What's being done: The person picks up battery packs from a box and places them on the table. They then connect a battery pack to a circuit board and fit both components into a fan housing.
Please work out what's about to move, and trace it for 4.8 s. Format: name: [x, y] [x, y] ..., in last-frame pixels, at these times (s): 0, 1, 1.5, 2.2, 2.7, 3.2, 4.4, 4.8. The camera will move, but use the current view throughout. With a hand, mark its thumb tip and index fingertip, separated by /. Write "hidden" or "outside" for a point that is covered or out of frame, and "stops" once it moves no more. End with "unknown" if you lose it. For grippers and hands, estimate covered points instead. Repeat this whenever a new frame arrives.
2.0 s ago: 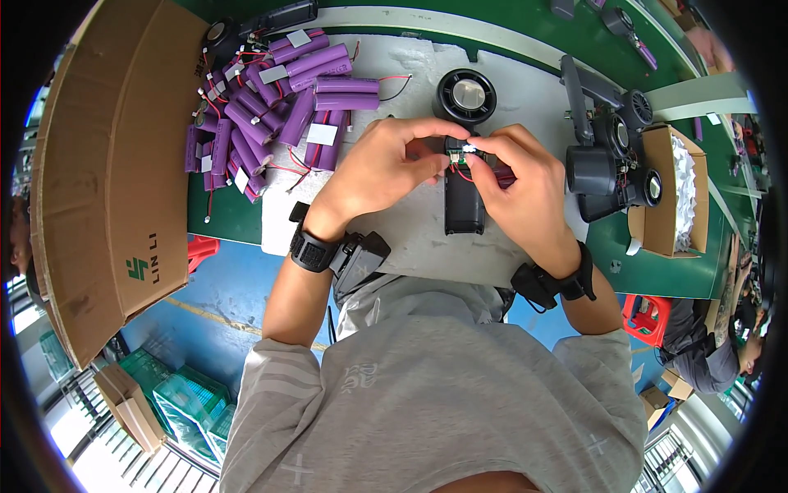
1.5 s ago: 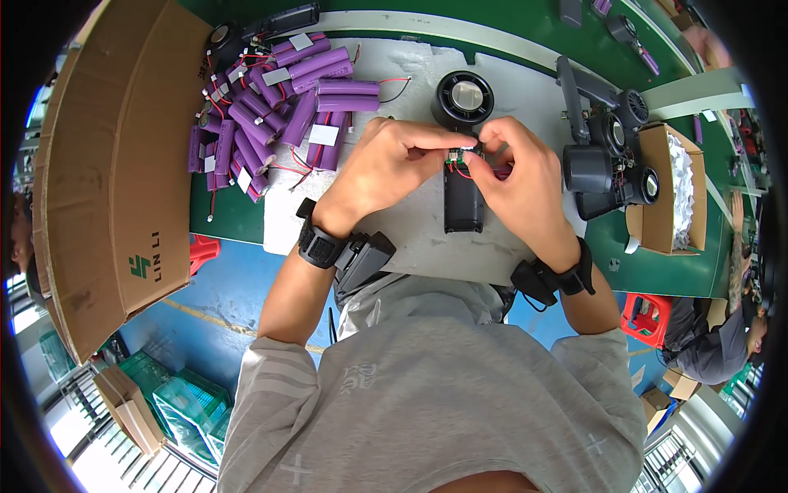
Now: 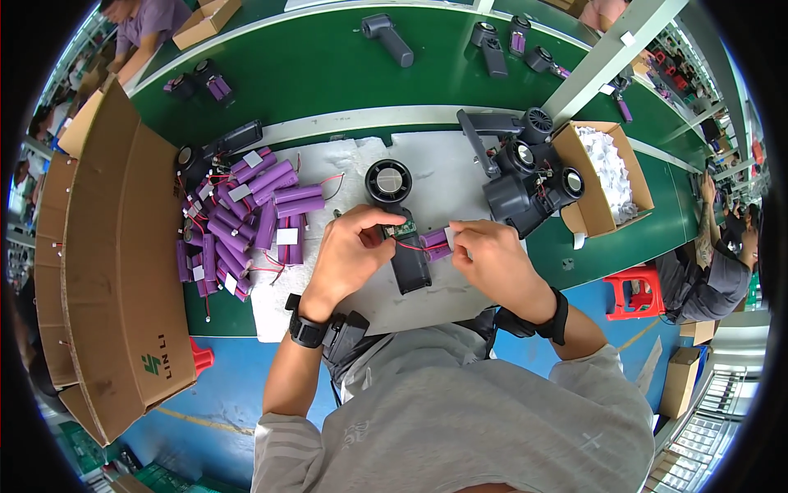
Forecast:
purple battery pack: [441, 243] [440, 243] [438, 243] [438, 243] [450, 240] [451, 248] [438, 268] [431, 263]
right hand: [459, 253]/[462, 248] [458, 251]/[459, 248] [458, 253]/[461, 252] [461, 248]/[463, 243] [605, 175]/[601, 169] [451, 260]/[427, 230] [442, 302]/[418, 243] [431, 291]/[408, 245]

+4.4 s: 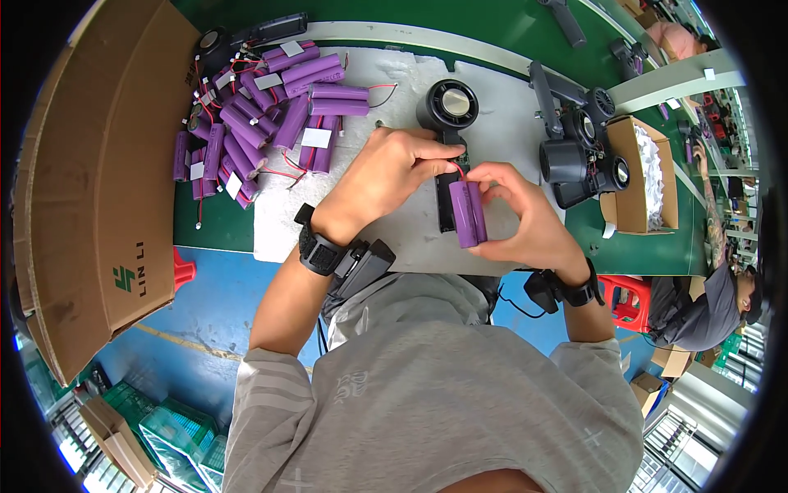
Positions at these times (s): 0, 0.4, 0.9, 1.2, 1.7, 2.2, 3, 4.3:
black handheld fan housing: [452, 154] [452, 154] [452, 154] [452, 154] [452, 154] [448, 152] [612, 46] [612, 46]
purple battery pack: [468, 213] [458, 207] [460, 209] [459, 208] [454, 209] [463, 210] [529, 23] [529, 23]
black handheld fan housing: [554, 128] [554, 128] [554, 128] [554, 128] [554, 128] [554, 128] [554, 128] [473, 135]
left hand: [449, 168]/[458, 148] [444, 166]/[459, 150] [446, 169]/[461, 148] [441, 167]/[458, 150] [448, 197]/[457, 157] [450, 199]/[460, 153] [384, 118]/[396, 86] [384, 106]/[390, 96]
right hand: [477, 250]/[466, 179] [464, 235]/[455, 178] [467, 233]/[464, 205] [465, 232]/[472, 216] [456, 228]/[452, 167] [463, 237]/[457, 180] [556, 80]/[568, 58] [491, 164]/[485, 160]

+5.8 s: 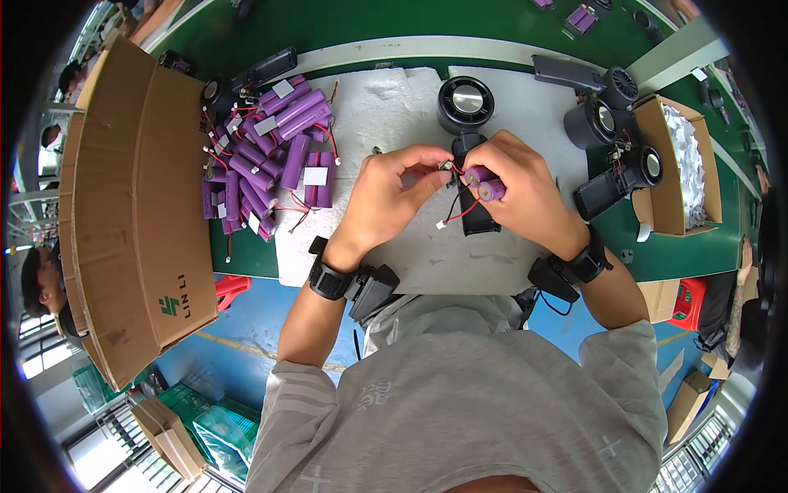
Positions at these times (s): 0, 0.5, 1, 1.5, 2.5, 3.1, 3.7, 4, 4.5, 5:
black handheld fan housing: [472, 154] [471, 153] [470, 157] [466, 164] [461, 168] stops
purple battery pack: [485, 184] [485, 185] [484, 186] [482, 194] [505, 176] [501, 189] [502, 182] [499, 184] stops
small green circuit board: [448, 170] [450, 171] [439, 174] [437, 179] [434, 172] [433, 182] [440, 175] [436, 174] [436, 164] [442, 166]
left hand: [445, 178]/[446, 157] [447, 190]/[455, 160] [437, 185]/[449, 171] [449, 191]/[450, 179] [449, 188]/[448, 174] [442, 169]/[444, 168] [445, 177]/[446, 171] [444, 183]/[450, 169] [434, 187]/[442, 151] [437, 192]/[445, 161]
right hand: [470, 177]/[473, 166] [472, 182]/[471, 169] [472, 182]/[469, 169] [468, 190]/[466, 177] [471, 172]/[472, 153] [467, 183]/[479, 178] [464, 174]/[469, 167] [462, 179]/[460, 170] [456, 190]/[457, 180] [461, 189]/[462, 181]

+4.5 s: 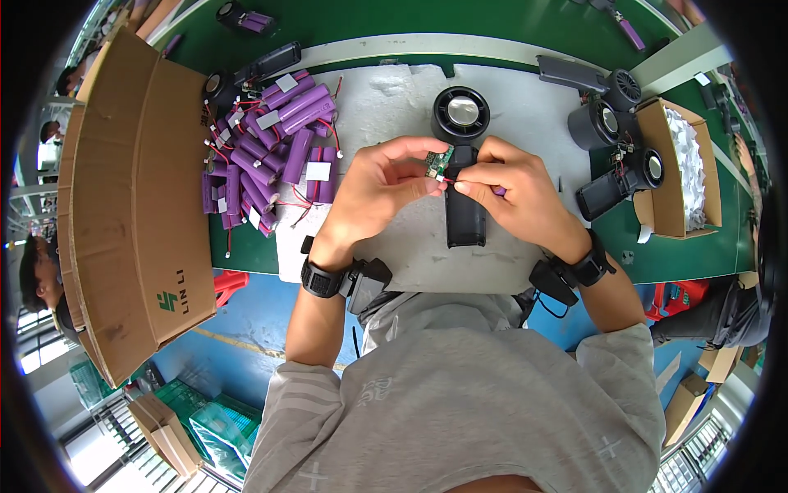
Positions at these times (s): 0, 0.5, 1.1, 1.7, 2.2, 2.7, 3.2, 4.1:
purple battery pack: [499, 187] [504, 190] [499, 182] [498, 178] [497, 173] [501, 167] [501, 170] [503, 179]
small green circuit board: [440, 163] [446, 165] [459, 164] [463, 164] [465, 162] [458, 164] [459, 167] [461, 173]
left hand: [438, 186]/[446, 150] [440, 191]/[449, 160] [439, 185]/[457, 153] [441, 183]/[449, 160] [442, 182]/[449, 159] [455, 196]/[459, 153] stops
right hand: [460, 190]/[461, 180] [465, 189]/[465, 181] [470, 176]/[471, 149] [465, 180]/[460, 145] [460, 174]/[463, 148] [461, 164]/[470, 159] [465, 168]/[472, 161] [470, 175]/[471, 162]

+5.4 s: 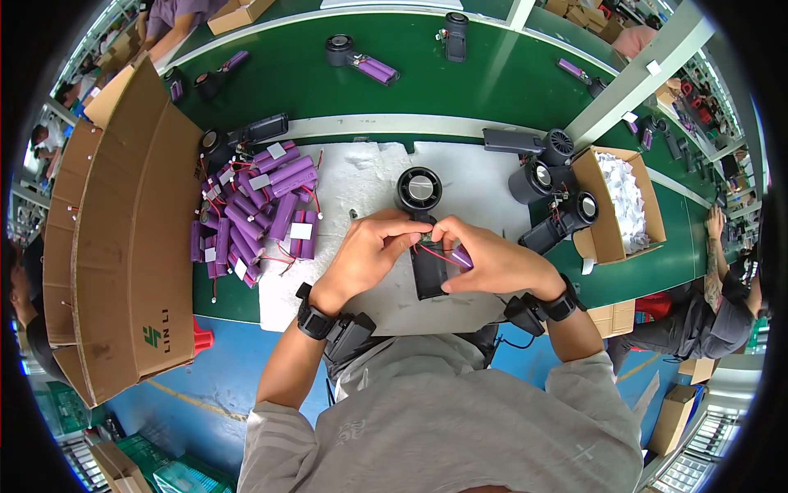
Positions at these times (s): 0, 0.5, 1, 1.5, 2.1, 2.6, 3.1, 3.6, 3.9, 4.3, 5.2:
purple battery pack: [463, 256] [454, 242] stops
small green circuit board: [426, 239] [414, 221] [414, 221] [414, 222] [414, 222] [415, 226] [413, 230] [413, 234] [439, 239] [425, 234] [415, 219]
black handheld fan housing: [456, 37] [456, 37] [456, 37] [456, 37] [456, 37] [456, 37] [456, 37] [456, 37] [576, 45] [558, 50] [468, 168]
left hand: [414, 238]/[426, 226] [405, 236]/[419, 215] [405, 237]/[417, 214] [406, 236]/[417, 213] [405, 239]/[417, 214] [404, 240]/[416, 216] [404, 243]/[416, 220] [406, 249]/[416, 227] [413, 248]/[427, 224] [416, 245]/[430, 222] [405, 235]/[417, 211]
right hand: [446, 270]/[435, 241] [477, 235]/[471, 217] [474, 249]/[478, 246] [475, 249]/[474, 240] [474, 248]/[475, 242] [530, 229]/[534, 223] [529, 213]/[535, 212] [548, 60]/[550, 63] [544, 58]/[552, 61] [562, 34]/[567, 45] [495, 217]/[500, 199]

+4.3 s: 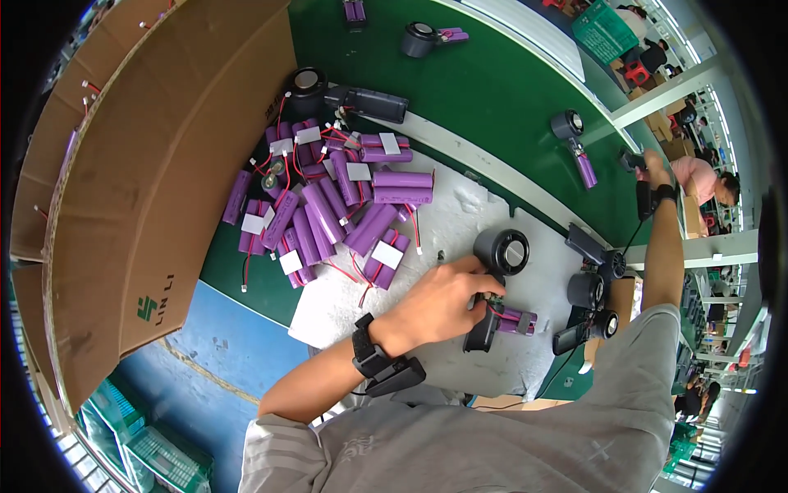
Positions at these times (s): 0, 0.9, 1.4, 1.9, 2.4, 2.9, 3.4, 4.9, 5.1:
purple battery pack: [517, 322] [517, 322] [512, 332] [511, 351] [510, 341] [483, 330] [482, 327] stops
small green circuit board: [492, 299] [486, 279] [485, 282] [485, 284] [486, 286] [491, 289] [490, 290] [478, 293] [477, 294]
black handheld fan housing: [637, 166] [558, 260] stops
left hand: [479, 304]/[502, 290] [471, 289]/[491, 272] [471, 294]/[491, 276] [476, 297]/[493, 277] [477, 294]/[494, 278] [478, 295]/[492, 281] [475, 294]/[495, 283] [473, 319]/[489, 288] [472, 319]/[489, 285]
right hand: [644, 152]/[642, 163] [547, 305]/[557, 292] [503, 325]/[505, 297] [509, 383]/[504, 307] [503, 371]/[508, 300] [476, 354]/[485, 303] [478, 353]/[486, 318] [476, 339]/[490, 296] [476, 339]/[488, 293]

